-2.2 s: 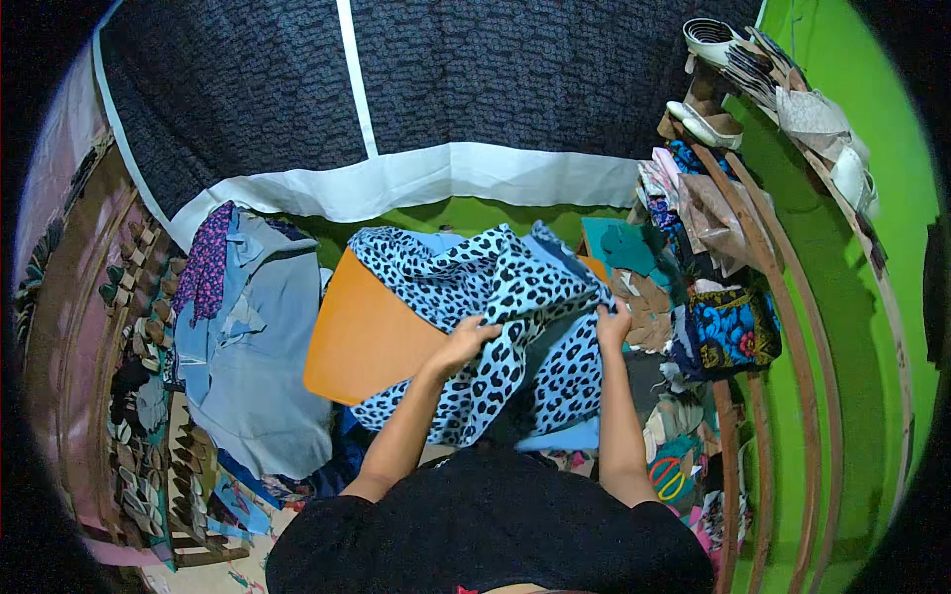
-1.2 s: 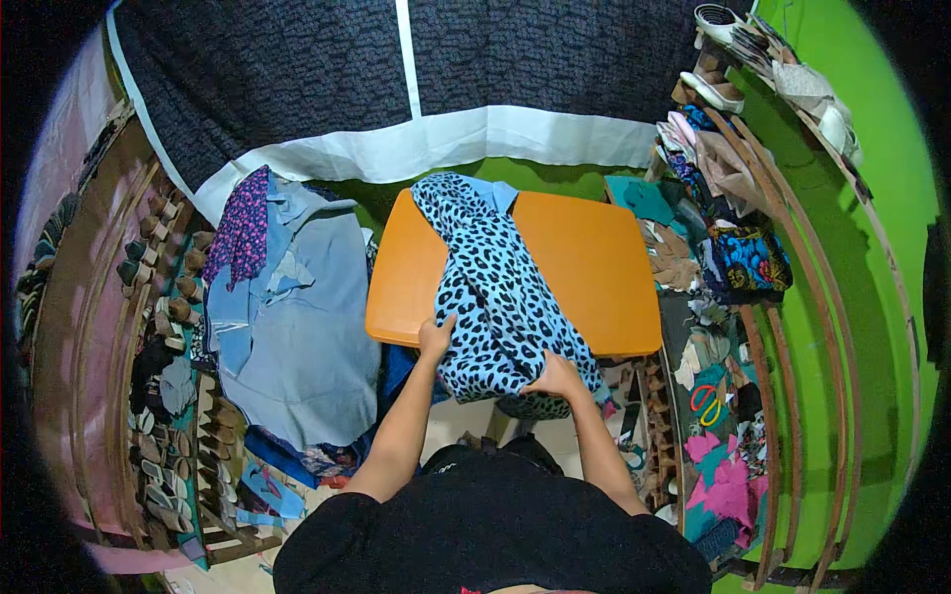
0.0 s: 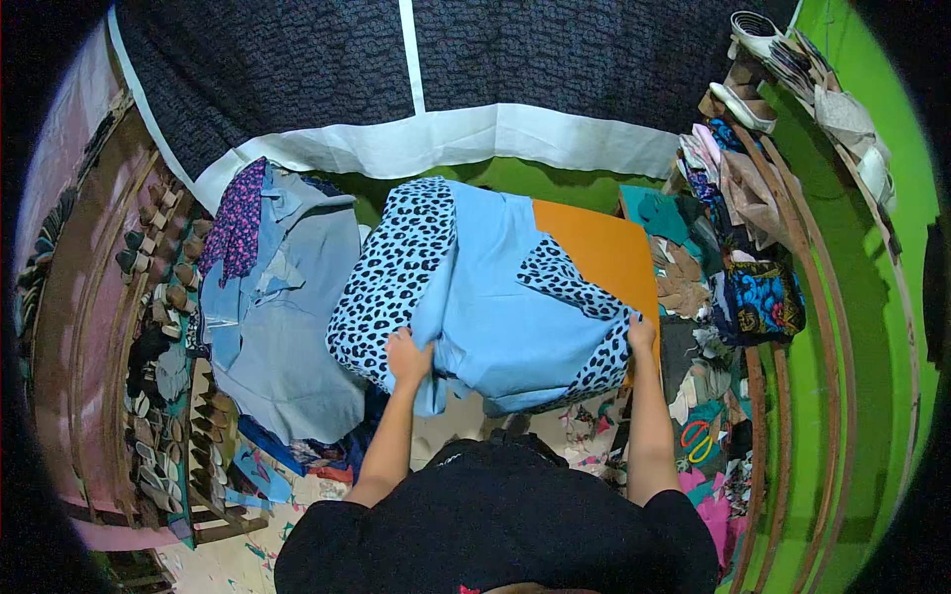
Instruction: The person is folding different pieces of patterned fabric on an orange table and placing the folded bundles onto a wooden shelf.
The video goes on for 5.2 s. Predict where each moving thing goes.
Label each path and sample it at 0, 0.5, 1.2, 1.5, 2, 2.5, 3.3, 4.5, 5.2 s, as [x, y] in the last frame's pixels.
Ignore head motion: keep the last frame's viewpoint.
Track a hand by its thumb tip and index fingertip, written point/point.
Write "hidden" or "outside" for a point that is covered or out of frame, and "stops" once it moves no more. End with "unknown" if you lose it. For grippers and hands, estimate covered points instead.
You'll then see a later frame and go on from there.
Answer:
blue leopard-print fabric: [483, 297] [520, 278] [501, 284] [498, 291] [494, 289] [494, 296] [463, 309] [501, 260] [499, 247]
left hand: [431, 346]/[409, 334] [334, 169]/[355, 164] [455, 370]/[411, 343] [452, 387]/[412, 380] [453, 391]/[445, 391] [410, 383]/[408, 385] [410, 297]/[407, 292] [451, 170]/[437, 168] [424, 274]/[409, 256]
right hand: [631, 311]/[640, 311] [672, 151]/[666, 153] [582, 325]/[608, 312] [602, 345]/[632, 339] [599, 292]/[606, 268] [655, 257]/[660, 255] [483, 337]/[495, 335] [543, 310]/[538, 302] [549, 283]/[547, 284]

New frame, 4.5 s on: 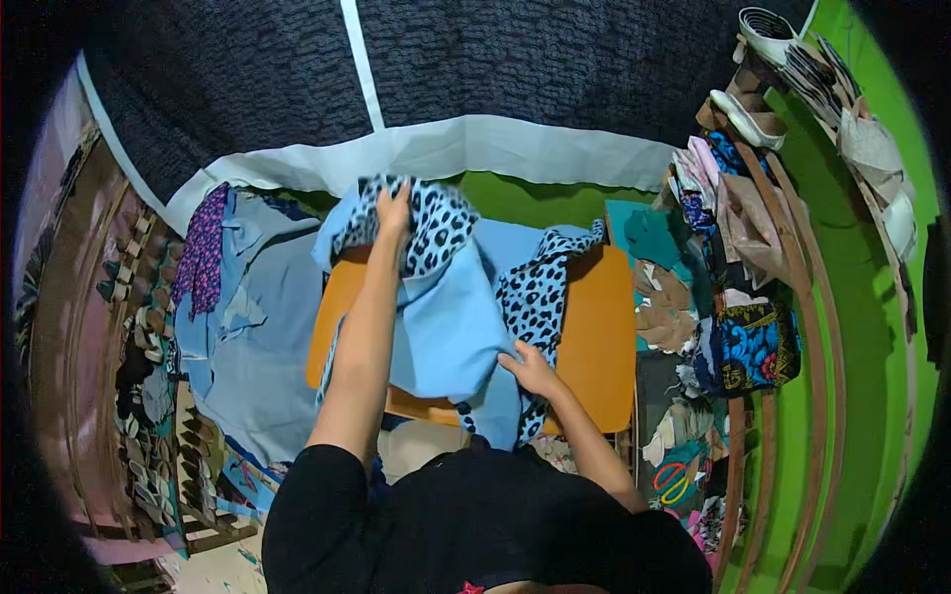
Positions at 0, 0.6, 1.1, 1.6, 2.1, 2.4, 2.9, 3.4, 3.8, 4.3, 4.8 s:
blue leopard-print fabric: [461, 297] [464, 277] [469, 295] [429, 356] [374, 393] [414, 356] [368, 387] [346, 375] [341, 381] [333, 349] [344, 357]
left hand: [410, 195]/[398, 191] [388, 302]/[373, 283] [336, 281]/[336, 285] [229, 324]/[228, 318] [183, 347]/[192, 344] [227, 379]/[241, 367] [229, 355]/[226, 351] [333, 423]/[340, 420] [300, 395]/[292, 391] [281, 342]/[289, 348] [256, 319]/[286, 318]
right hand: [503, 356]/[500, 345] [515, 320]/[514, 320] [544, 341]/[554, 340] [692, 432]/[693, 429] [769, 443]/[772, 444] [703, 421]/[705, 421] [603, 393]/[608, 396] [339, 418]/[350, 415] [344, 424]/[346, 415] [308, 383]/[306, 376] [283, 318]/[286, 302]

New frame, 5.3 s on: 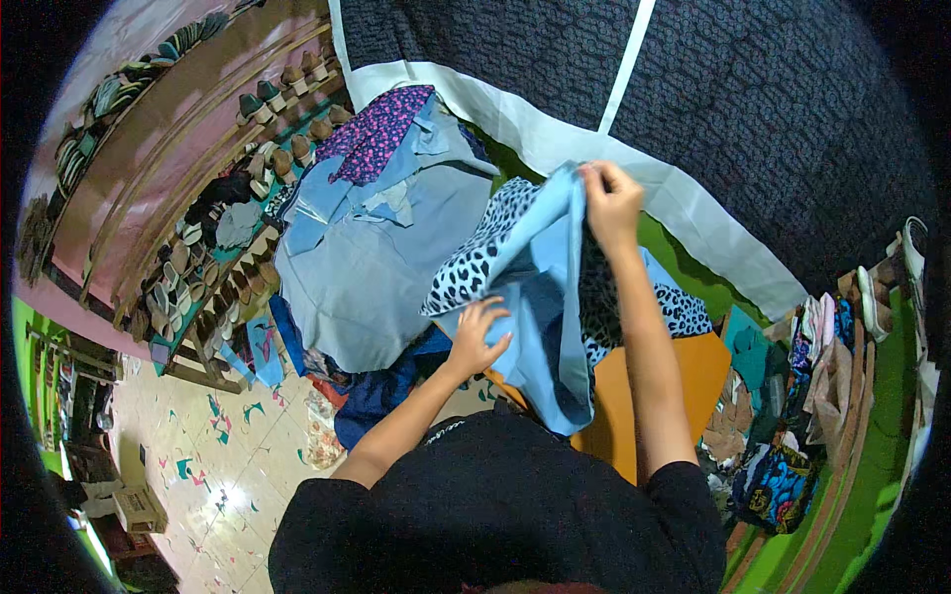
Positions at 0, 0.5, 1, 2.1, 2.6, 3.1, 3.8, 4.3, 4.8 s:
blue leopard-print fabric: [547, 282] [587, 276] [625, 243] [669, 296] [728, 187] [659, 282] [623, 309] [741, 198] [579, 348]
left hand: [507, 335]/[502, 314] [467, 301]/[473, 293] [535, 193]/[517, 164] [548, 172]/[542, 180] [630, 52]/[634, 49] [501, 149]/[505, 143] [469, 235]/[473, 240] [556, 27]/[560, 27] [405, 293]/[415, 288]
right hand: [589, 170]/[590, 169] [700, 170]/[699, 171] [792, 261]/[787, 259] [759, 385]/[757, 380] [836, 338]/[837, 332] [761, 420]/[760, 416] [698, 430]/[696, 423] [861, 376]/[863, 366] [643, 511]/[644, 508]

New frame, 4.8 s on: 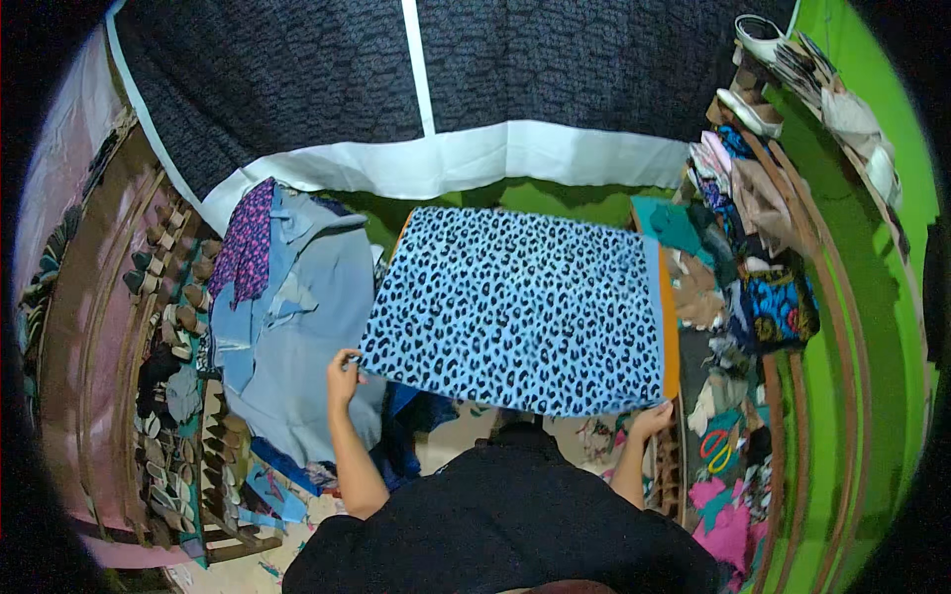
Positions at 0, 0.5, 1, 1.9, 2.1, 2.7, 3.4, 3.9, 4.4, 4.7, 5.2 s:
blue leopard-print fabric: [517, 309] [506, 352] [504, 368] [450, 380] [440, 373] [423, 386] [429, 384] [441, 389] [447, 354] [468, 294] [517, 83]
left hand: [349, 361]/[354, 351] [319, 418]/[324, 408] [350, 430]/[343, 424] [385, 464]/[381, 462] [384, 471]/[382, 470] [377, 477]/[382, 471] [352, 457]/[351, 447] [360, 472]/[361, 467] [368, 411]/[375, 394] [407, 255]/[415, 249] [444, 12]/[453, 6]
right hand: [672, 399]/[672, 396] [684, 473]/[678, 465] [657, 478]/[649, 471] [442, 361]/[442, 348] [381, 455]/[378, 444] [385, 500]/[378, 490] [491, 459]/[471, 453] [508, 484]/[526, 475] [531, 445]/[534, 431] [559, 327]/[563, 313] [624, 43]/[626, 33]

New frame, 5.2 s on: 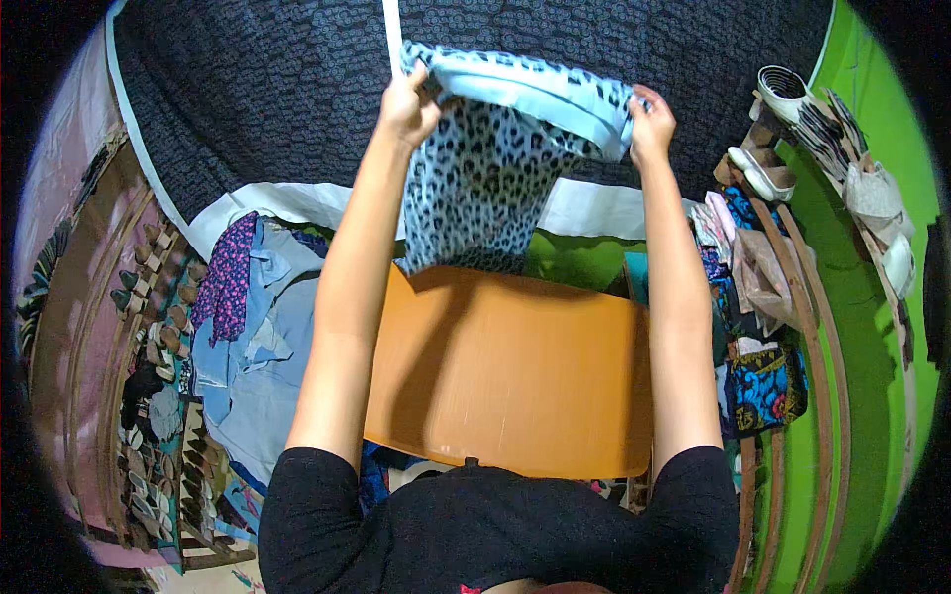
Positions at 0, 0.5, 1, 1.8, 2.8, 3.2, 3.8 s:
blue leopard-print fabric: [493, 151] [517, 197] [520, 366] [530, 326] [500, 385] [489, 423] [482, 484]
left hand: [412, 66]/[423, 58] [396, 176]/[409, 173] [433, 429]/[430, 436] [455, 303]/[465, 308] [411, 437]/[408, 416] [399, 488]/[405, 482] [391, 550]/[400, 546]
right hand: [625, 102]/[629, 90] [628, 134]/[640, 129] [576, 433]/[582, 439] [599, 341]/[601, 336] [556, 460]/[568, 451] [548, 508]/[551, 506] [538, 571]/[545, 565]

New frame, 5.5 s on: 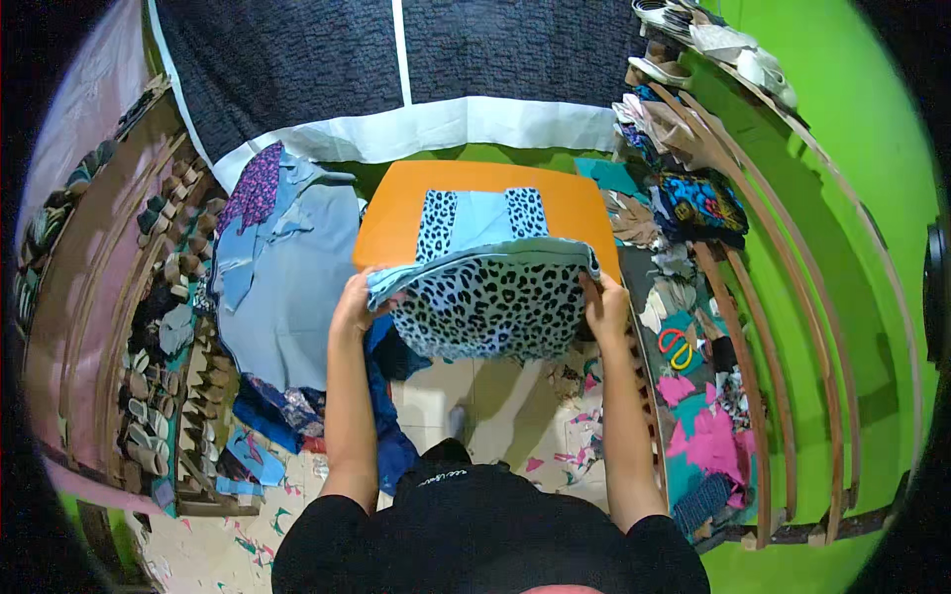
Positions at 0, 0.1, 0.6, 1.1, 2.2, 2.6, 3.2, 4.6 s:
blue leopard-print fabric: [483, 282] [483, 256] [491, 214] [489, 238] [504, 66] [492, 172] [485, 204] [485, 225]
left hand: [378, 264]/[393, 274] [388, 234]/[401, 243] [424, 160]/[432, 166] [439, 229]/[427, 219] [434, 42]/[433, 44] [427, 199]/[438, 198] [417, 213]/[417, 218] [429, 250]/[412, 243]
right hand: [584, 274]/[588, 281] [578, 248]/[588, 252] [560, 175]/[565, 186] [537, 221]/[546, 214] [577, 58]/[582, 62] [565, 206]/[552, 209] [557, 224]/[557, 223] [541, 247]/[558, 241]

